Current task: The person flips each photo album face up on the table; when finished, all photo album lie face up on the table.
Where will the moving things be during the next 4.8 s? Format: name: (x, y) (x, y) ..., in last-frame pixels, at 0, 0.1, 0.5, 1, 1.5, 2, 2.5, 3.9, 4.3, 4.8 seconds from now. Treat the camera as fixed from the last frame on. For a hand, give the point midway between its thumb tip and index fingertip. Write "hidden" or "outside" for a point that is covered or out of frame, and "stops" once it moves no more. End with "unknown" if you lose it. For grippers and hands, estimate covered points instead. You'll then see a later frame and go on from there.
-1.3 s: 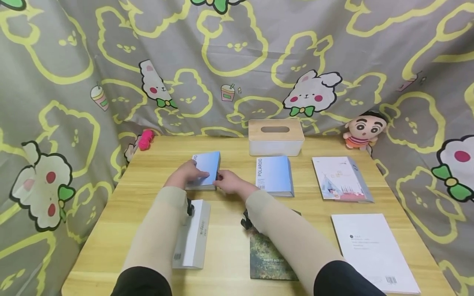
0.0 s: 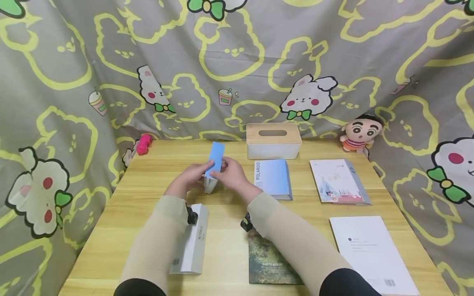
left hand: (213, 165) (212, 165) (212, 156) (213, 157) (202, 160) (199, 162) (197, 176) (262, 175) (270, 183) (270, 180)
right hand: (216, 164) (215, 165) (216, 165) (218, 170) (215, 174) (216, 174) (215, 181) (290, 174) (289, 177) (292, 174)

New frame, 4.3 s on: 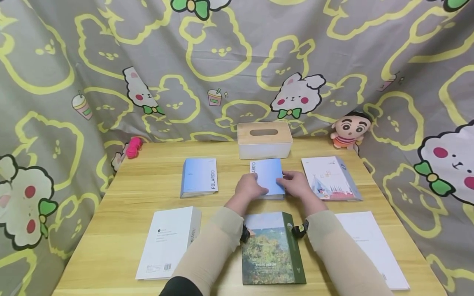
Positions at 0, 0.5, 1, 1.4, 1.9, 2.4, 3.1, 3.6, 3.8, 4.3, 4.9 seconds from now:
left hand: (262, 183) (262, 180) (270, 173) (268, 172) (267, 160) (272, 164) (262, 162) (256, 166) (253, 172) (252, 178) (252, 164)
right hand: (281, 176) (284, 173) (283, 166) (280, 165) (282, 168) (278, 173) (272, 176) (275, 176) (274, 179) (272, 186) (288, 176)

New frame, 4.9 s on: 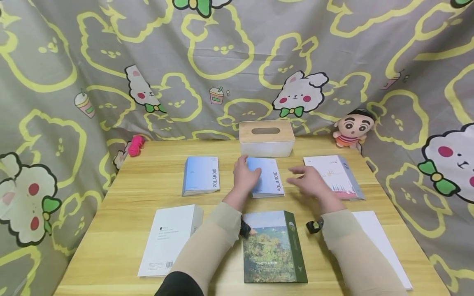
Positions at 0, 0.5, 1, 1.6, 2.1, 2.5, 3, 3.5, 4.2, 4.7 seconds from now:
left hand: (254, 162) (311, 168) (327, 187) (333, 189) (335, 177) (338, 165) (337, 165) (334, 167) (328, 170) (325, 174)
right hand: (290, 175) (343, 171) (353, 179) (351, 169) (347, 165) (344, 162) (341, 165) (342, 166) (337, 177) (337, 178)

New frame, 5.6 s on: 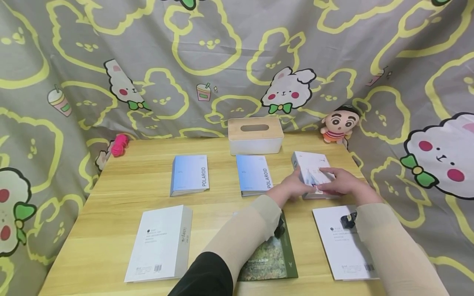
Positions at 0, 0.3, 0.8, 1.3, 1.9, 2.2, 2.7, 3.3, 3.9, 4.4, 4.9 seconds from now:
white photo album with text: (159, 243) (159, 243) (159, 243) (159, 243) (159, 243) (163, 244) (169, 240) (172, 236) (176, 235) (174, 234) (173, 237)
left hand: (309, 177) (308, 176) (271, 171) (181, 193) (153, 232) (159, 235) (163, 234) (169, 224) (174, 217) (169, 217) (168, 222)
right hand: (320, 178) (321, 179) (317, 176) (263, 179) (189, 233) (183, 242) (185, 234) (178, 232) (182, 225) (181, 228) (184, 235)

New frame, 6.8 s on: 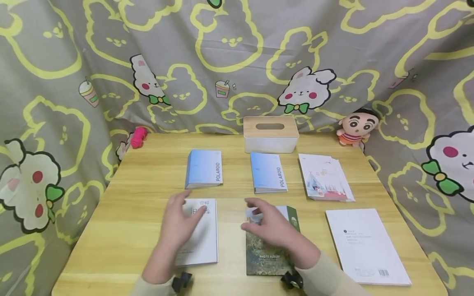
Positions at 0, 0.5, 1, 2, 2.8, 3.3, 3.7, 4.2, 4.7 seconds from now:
green landscape painting photo album: (275, 240) (275, 240) (278, 239) (287, 233) (286, 230) (283, 229) (279, 230) (279, 232) (275, 236)
left hand: (197, 200) (255, 222) (267, 232) (273, 228) (285, 219) (280, 218) (277, 218) (268, 222) (261, 229)
right hand: (243, 213) (294, 215) (293, 222) (296, 216) (291, 216) (292, 216) (289, 221) (286, 227) (286, 234)

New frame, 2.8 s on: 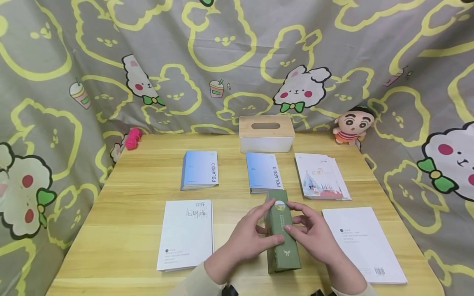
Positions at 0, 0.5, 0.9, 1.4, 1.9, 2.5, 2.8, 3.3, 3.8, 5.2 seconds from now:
green landscape painting photo album: (281, 231) (278, 230) (275, 231) (275, 233) (271, 236) stops
left hand: (281, 219) (276, 218) (272, 219) (263, 222) (257, 230) (257, 225) (298, 224) (350, 253) (364, 263) (380, 239)
right hand: (287, 217) (287, 217) (284, 221) (282, 227) (282, 235) (298, 225) (346, 213) (391, 226) (384, 227) (385, 219)

